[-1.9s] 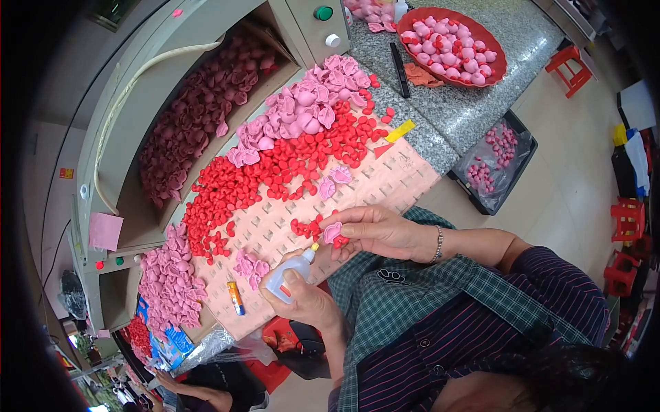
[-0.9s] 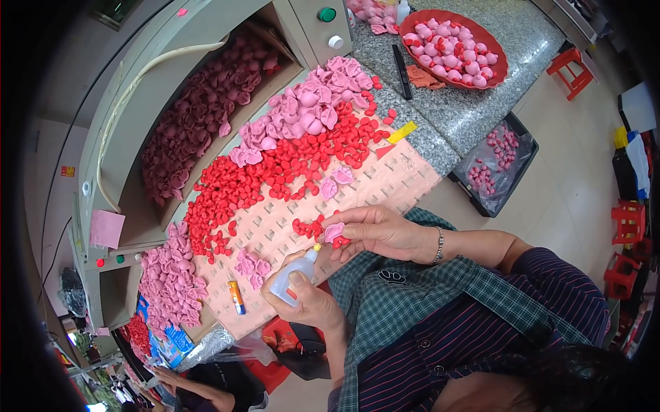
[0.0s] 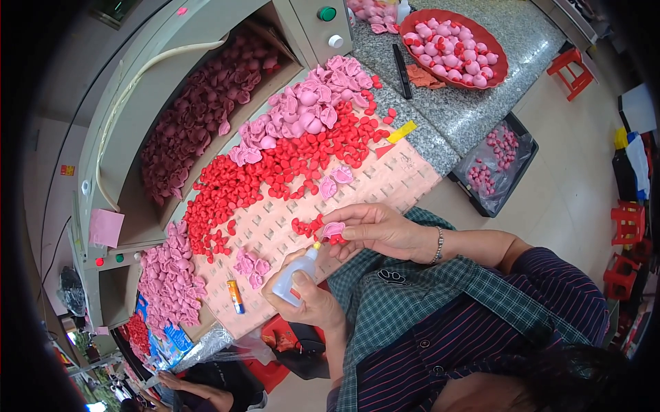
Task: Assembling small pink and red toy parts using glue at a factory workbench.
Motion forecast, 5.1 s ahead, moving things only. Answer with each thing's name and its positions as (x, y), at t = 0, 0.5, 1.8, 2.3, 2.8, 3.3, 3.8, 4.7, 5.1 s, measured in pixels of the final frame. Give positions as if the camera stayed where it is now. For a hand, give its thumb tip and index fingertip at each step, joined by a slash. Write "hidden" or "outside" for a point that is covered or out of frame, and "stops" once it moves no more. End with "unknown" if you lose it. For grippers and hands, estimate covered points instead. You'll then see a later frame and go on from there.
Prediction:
pink toy half with red feet: (334, 232) (334, 230) hidden (334, 227) (335, 224) stops

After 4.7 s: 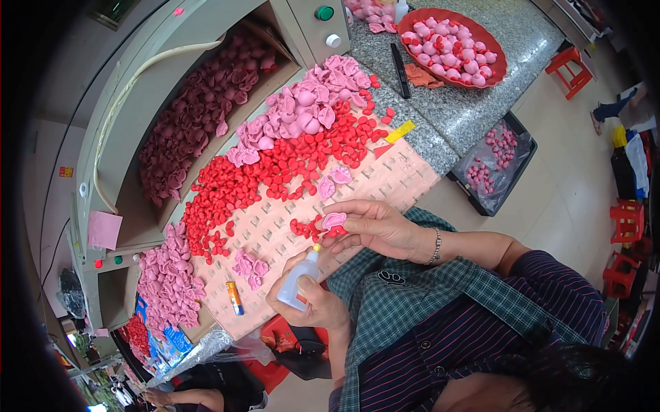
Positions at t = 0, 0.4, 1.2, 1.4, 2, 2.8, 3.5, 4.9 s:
translucent glue bottle with yellow nozzle: (298, 280) (298, 279) (292, 275) (300, 269) stops
left hand: (300, 275)/(288, 273) (300, 274)/(288, 272) (283, 278)/(282, 265) (292, 270)/(293, 257) (298, 266)/(295, 251) (295, 268)/(295, 254) (300, 267)/(296, 254) (303, 262)/(296, 258)

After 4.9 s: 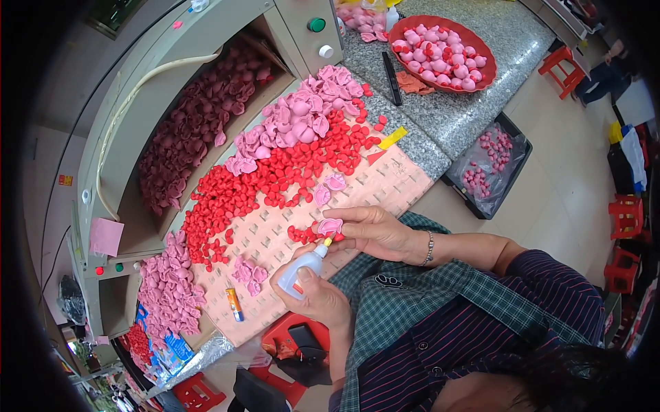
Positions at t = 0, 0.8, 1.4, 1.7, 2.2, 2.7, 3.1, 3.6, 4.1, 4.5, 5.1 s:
translucent glue bottle with yellow nozzle: (301, 273) (308, 277) (310, 277) (312, 278) (313, 278) (315, 276) (316, 278) (313, 278) stops
pink toy half with red feet: (330, 228) (329, 226) (329, 224) (329, 223) (330, 221) (330, 222) (330, 221) (330, 219) (330, 214) stops
left hand: (300, 267)/(293, 263) (310, 272)/(297, 268) (316, 271)/(300, 270) (318, 270)/(301, 270) (320, 268)/(302, 269) (321, 267)/(304, 267) (324, 269)/(307, 268) (320, 270)/(304, 270) (310, 270)/(297, 270) stops
right hand: (345, 227)/(322, 214) (344, 226)/(323, 214) (344, 224)/(323, 211) (345, 225)/(324, 210) (344, 222)/(325, 209) (345, 220)/(322, 209) (345, 219)/(324, 208) (344, 219)/(323, 207) (348, 215)/(325, 198) stops

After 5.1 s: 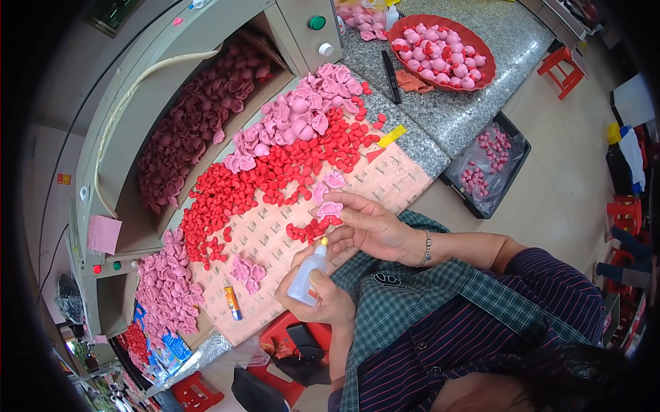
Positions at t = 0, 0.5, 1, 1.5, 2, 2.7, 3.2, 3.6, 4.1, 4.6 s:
translucent glue bottle with yellow nozzle: (307, 276) (267, 265) (268, 246) (264, 225) stops
pink toy half with red feet: (330, 211) (331, 217) (333, 218) (340, 213) (341, 210) (341, 213) (336, 237) (334, 244) (327, 260) (333, 271)
pink rounded toy shell: (258, 273) (258, 273) (258, 273) (258, 273) (257, 271) (281, 266) (281, 266) (302, 262) (312, 280) (324, 276)
left hand: (311, 267)/(295, 268) (261, 274)/(257, 252) (273, 246)/(251, 244) (274, 220)/(255, 219) (280, 262)/(252, 268) (285, 280)/(271, 279) (301, 272)/(279, 263) (310, 268)/(290, 255) (322, 282)/(291, 265) (332, 284)/(320, 262)
right hand: (347, 212)/(326, 197) (347, 215)/(323, 203) (348, 216)/(323, 204) (353, 210)/(329, 197) (355, 207)/(331, 194) (355, 210)/(331, 197) (349, 225)/(326, 224) (345, 233)/(324, 234) (336, 250)/(320, 253) (334, 257)/(322, 268)

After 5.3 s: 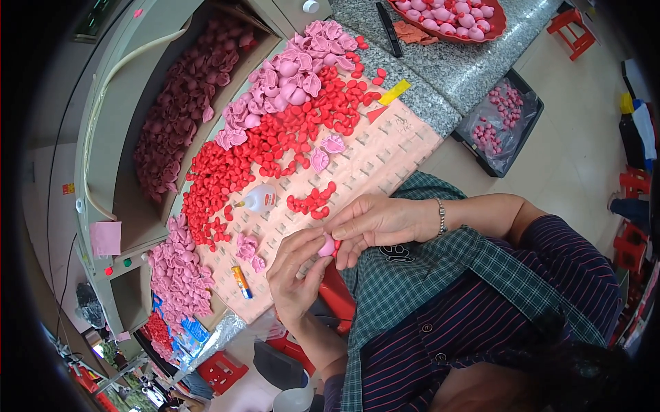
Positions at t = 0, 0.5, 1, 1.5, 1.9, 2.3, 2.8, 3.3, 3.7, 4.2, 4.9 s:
pink toy half with red feet: (334, 244) (324, 244) (324, 243) (330, 246) (337, 245) (330, 240) (336, 244) (330, 252) (332, 247) (333, 241) (325, 228)
pink rounded toy shell: (326, 246) (318, 241) (318, 239) (328, 241) (333, 240) (333, 230) (334, 243) (329, 251) (331, 245) (333, 240) (325, 228)
left hand: (328, 258)/(321, 239) (330, 246)/(317, 225) (327, 239)/(310, 224) (331, 236)/(318, 223) (341, 241)/(321, 224) (331, 250)/(306, 241) (327, 254)/(321, 251) (322, 266)/(314, 257) (323, 258)/(314, 252) (329, 254)/(318, 250) (329, 239)/(309, 233)
right hand: (335, 227)/(324, 244) (330, 225)/(322, 241) (326, 221)/(319, 239) (325, 225)/(325, 241) (332, 225)/(330, 242) (337, 239)/(316, 231) (343, 259)/(314, 241) (335, 256)/(312, 255) (338, 248)/(319, 250) (337, 249)/(315, 242) (327, 234)/(309, 229)

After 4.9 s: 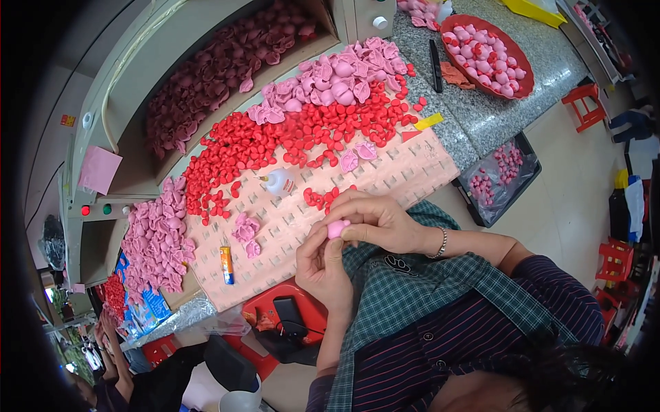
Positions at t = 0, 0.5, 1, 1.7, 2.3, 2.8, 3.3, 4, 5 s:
pink toy half with red feet: (340, 228) (352, 239) (343, 231) (349, 234) (353, 250) (337, 250) (337, 250) (358, 221) (353, 238)
pink rounded toy shell: (336, 229) (349, 232) (342, 227) (346, 230) (351, 247) (344, 244) (345, 247) (361, 229) (354, 241)
left hand: (338, 240)/(319, 230) (351, 246)/(336, 228) (348, 236)/(331, 222) (348, 240)/(337, 232) (349, 252)/(340, 251) (335, 254)/(328, 251) (336, 254)/(328, 249) (354, 239)/(346, 234) (352, 247)/(340, 244)
right hand: (345, 231)/(328, 223) (353, 215)/(343, 220) (355, 226)/(335, 220) (359, 234)/(339, 224) (359, 258)/(347, 242) (349, 256)/(333, 239) (349, 256)/(336, 238) (373, 215)/(348, 215) (360, 239)/(343, 233)

